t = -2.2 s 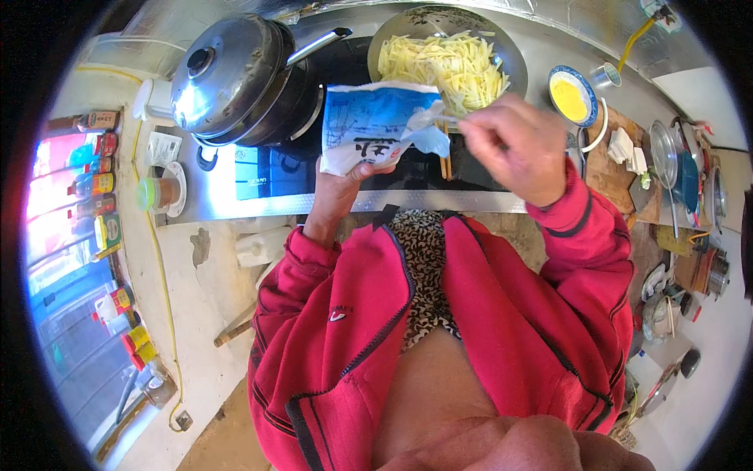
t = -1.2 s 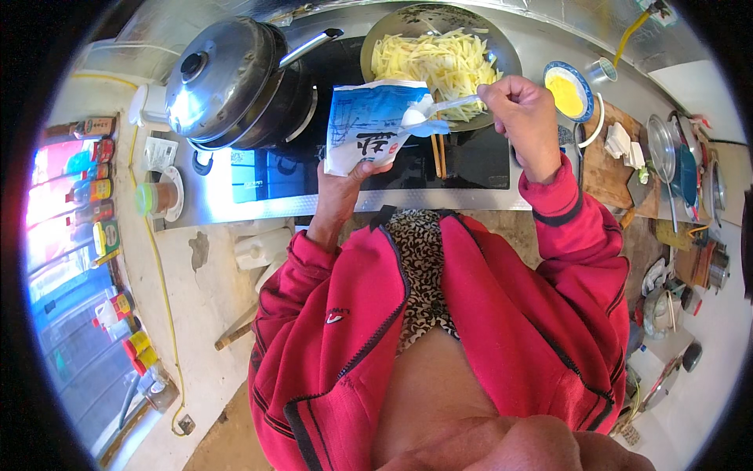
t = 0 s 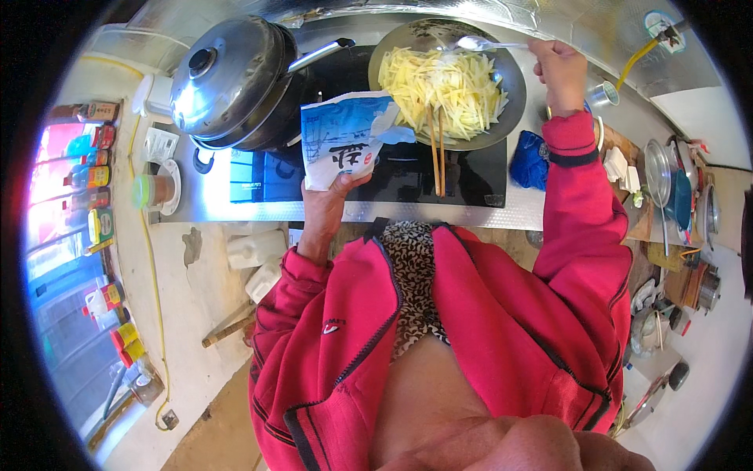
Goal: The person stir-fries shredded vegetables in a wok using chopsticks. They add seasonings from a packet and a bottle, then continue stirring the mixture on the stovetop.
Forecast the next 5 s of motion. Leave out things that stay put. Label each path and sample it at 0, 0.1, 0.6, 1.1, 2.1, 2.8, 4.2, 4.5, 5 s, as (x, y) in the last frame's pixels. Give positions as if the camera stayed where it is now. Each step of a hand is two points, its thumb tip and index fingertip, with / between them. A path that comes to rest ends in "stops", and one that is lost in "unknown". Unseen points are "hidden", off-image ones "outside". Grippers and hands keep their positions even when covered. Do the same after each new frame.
blue and white salt packet: (345, 139) (343, 140) (365, 134) (361, 141) (197, 224) (179, 184) (179, 192) stops
clear plastic spoon: (489, 45) (502, 43) (515, 71) (489, 86) hidden hidden hidden hidden hidden
pair of wooden chopsticks: (438, 153) (438, 153) (438, 153) (438, 153) hidden hidden (470, 130) (468, 94) (502, 73)
shredded potatoes: (442, 88) (442, 88) (442, 88) (442, 88) (442, 88) hidden (426, 77) (433, 77) (435, 83)
left hand: (348, 175)/(336, 145) (349, 175)/(336, 146) (370, 171)/(358, 140) (367, 179)/(358, 153) (218, 238)/(217, 217) (146, 324)/(145, 323) (430, 192)/(433, 180) (454, 181)/(457, 180) (455, 179)/(454, 179)
right hand: (529, 42)/(529, 50) (546, 43)/(544, 50) (550, 65)/(549, 76) (536, 99)/(541, 98) (198, 210)/(202, 203) (189, 172)/(193, 151) (461, 126)/(453, 110) (473, 100)/(468, 86) (510, 67)/(507, 65)

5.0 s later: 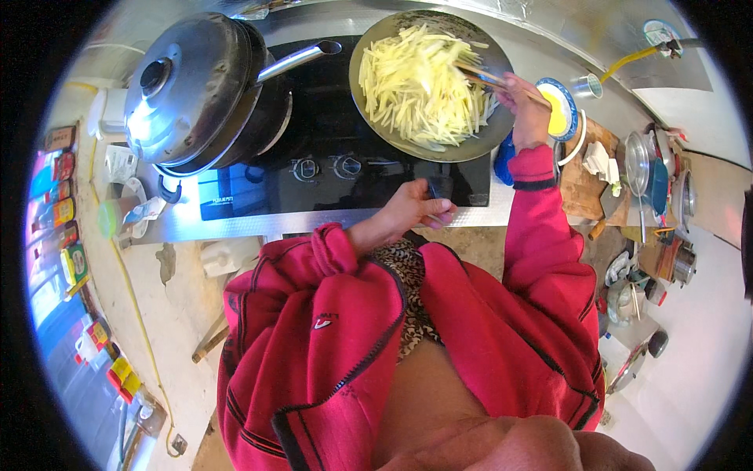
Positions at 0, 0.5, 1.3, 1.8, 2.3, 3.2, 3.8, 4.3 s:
pair of wooden chopsticks: (500, 85) (468, 109) (440, 133) (520, 74) (462, 125) (478, 105) (454, 124) (451, 136)
left hand: (448, 201)/(445, 198) (445, 201)/(447, 195) (444, 201)/(446, 193) (446, 201)/(446, 193) (445, 201)/(446, 196) (166, 229)/(170, 210) (57, 232)/(54, 239) (48, 197)/(44, 203)
right hand: (512, 82)/(507, 76) (476, 113)/(472, 101) (443, 137)/(434, 126) (547, 78)/(545, 73) (482, 125)/(473, 115) (530, 116)/(525, 105) (491, 134)/(497, 123) (482, 161)/(490, 149)

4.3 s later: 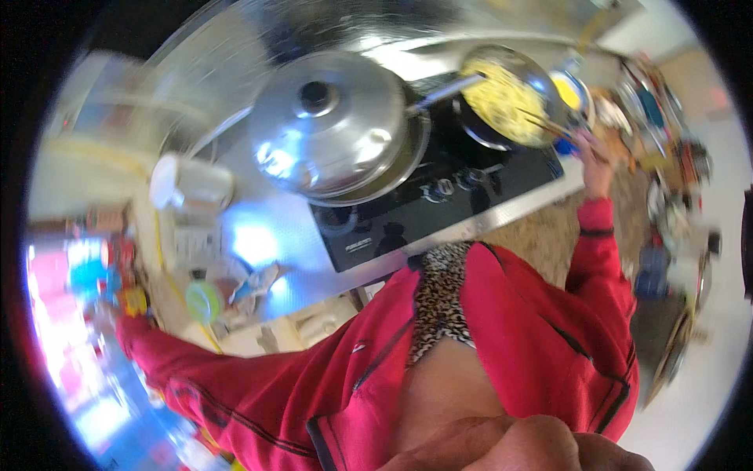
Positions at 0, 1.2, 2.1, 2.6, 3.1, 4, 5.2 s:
pair of wooden chopsticks: (558, 130) (525, 70) (570, 80) (573, 116) (561, 147) stops
shredded potatoes: (504, 101) (489, 108) (493, 104) (501, 114) (505, 102) stops
soy sauce bottle with red cap and yellow label: (127, 300) (377, 288) (479, 202) (467, 208) (489, 183) (539, 212) (521, 186)
left hand: (97, 282)/(93, 290) (336, 300)/(312, 287) (507, 202)/(496, 182) (501, 209)/(465, 188) (522, 198)/(496, 167) (579, 237)/(570, 199) (568, 194)/(544, 171)
right hand: (580, 138)/(579, 131) (545, 65)/(537, 63) (582, 77)/(575, 72) (587, 112)/(579, 108) (575, 152)/(565, 142) (606, 176)/(607, 166) (606, 104)/(601, 93)

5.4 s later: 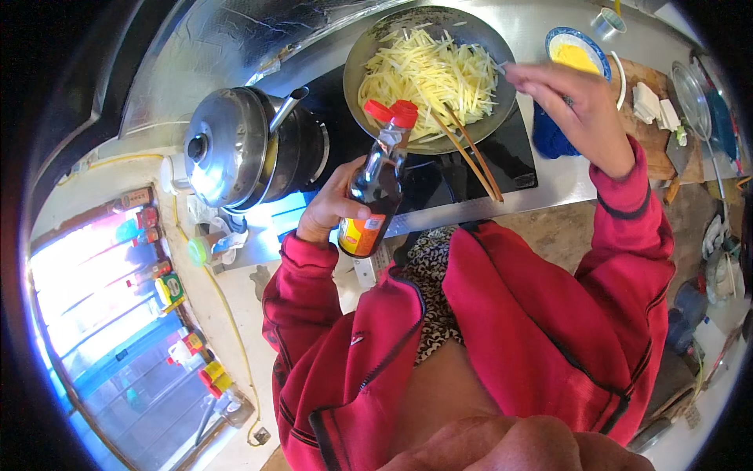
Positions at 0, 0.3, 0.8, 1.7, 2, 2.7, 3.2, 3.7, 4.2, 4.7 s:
soy sauce bottle with red cap and yellow label: (375, 188) (369, 171) (371, 162) (371, 171) (372, 168) (413, 165) (314, 200) (140, 281) (134, 275) (127, 278)
left hand: (367, 214)/(392, 166) (362, 190)/(379, 149) (375, 165)/(384, 147) (375, 170)/(378, 155) (381, 166)/(380, 147) (406, 228)/(365, 180) (272, 281)/(237, 259) (151, 247)/(143, 257) (146, 231)/(143, 251) (140, 235)/(131, 262)
right hand: (532, 91)/(514, 71) (559, 147)/(552, 134) (565, 152)/(559, 139) (564, 153)/(556, 137) (564, 151)/(556, 135) (371, 146)/(329, 123) (208, 273)/(184, 263) (210, 262)/(191, 256) (260, 209)/(246, 195) (270, 194)/(259, 176)

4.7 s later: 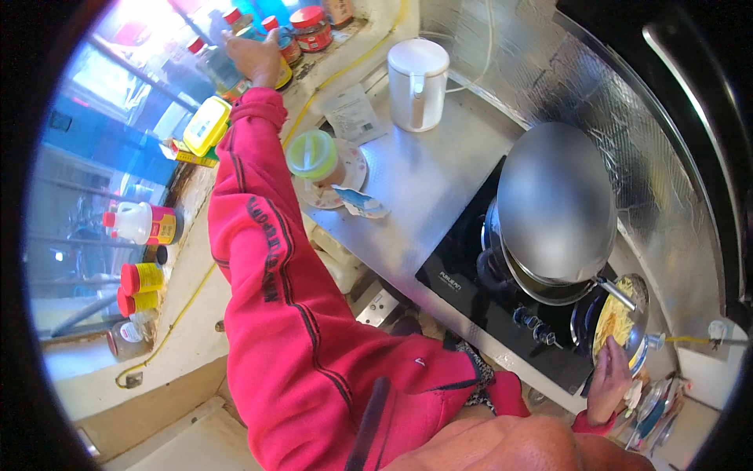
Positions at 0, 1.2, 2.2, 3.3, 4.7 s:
pair of wooden chopsticks: (601, 374) (601, 374) (614, 367) (618, 360) (647, 361)
shredded potatoes: (613, 318) (613, 318) (614, 316) (609, 309) (603, 303)
soy sauce bottle with red cap and yellow label: (264, 59) (371, 111) stops
left hand: (274, 32)/(218, 37) (256, 36)/(210, 44) (581, 379)/(575, 379) stops
right hand: (607, 353)/(613, 336) (624, 414)/(631, 408) (613, 366)/(616, 358) (620, 360)/(621, 353) (655, 365)/(653, 359)

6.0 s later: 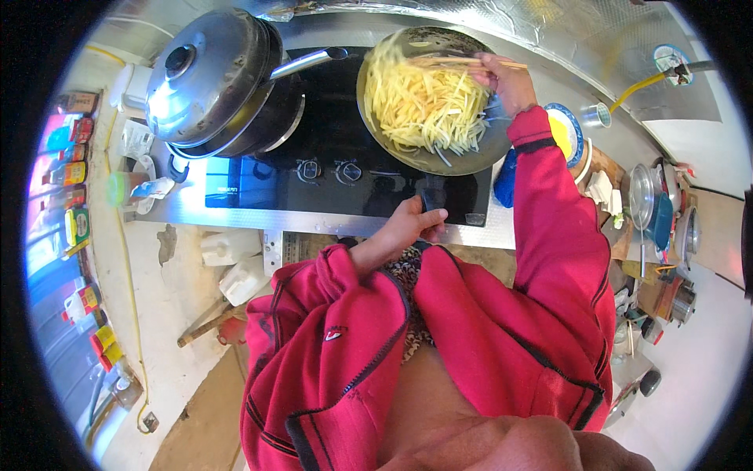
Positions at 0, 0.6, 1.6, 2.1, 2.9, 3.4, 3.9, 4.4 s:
pair of wooden chopsticks: (466, 62) (481, 143) (443, 187) stops
cleaver with wooden handle: hidden hidden (600, 225) (600, 254) (529, 107) (576, 152) (603, 248) (612, 227)
chopped scallions: hidden hidden (611, 212) (608, 231) (446, 119) stops
left hand: (442, 211)/(440, 212) (429, 212)/(431, 210) (496, 262)/(490, 251) (539, 292)/(545, 274) (492, 75)/(495, 63) (408, 93)/(406, 81) (392, 164)/(388, 145) (402, 200)/(401, 188)
right hand: (490, 58)/(482, 57) (477, 149)/(474, 138) (586, 244)/(587, 249) (590, 284)/(590, 285) (560, 180)/(571, 151) (576, 227)/(589, 204) (585, 265)/(587, 266) (592, 236)/(592, 235)

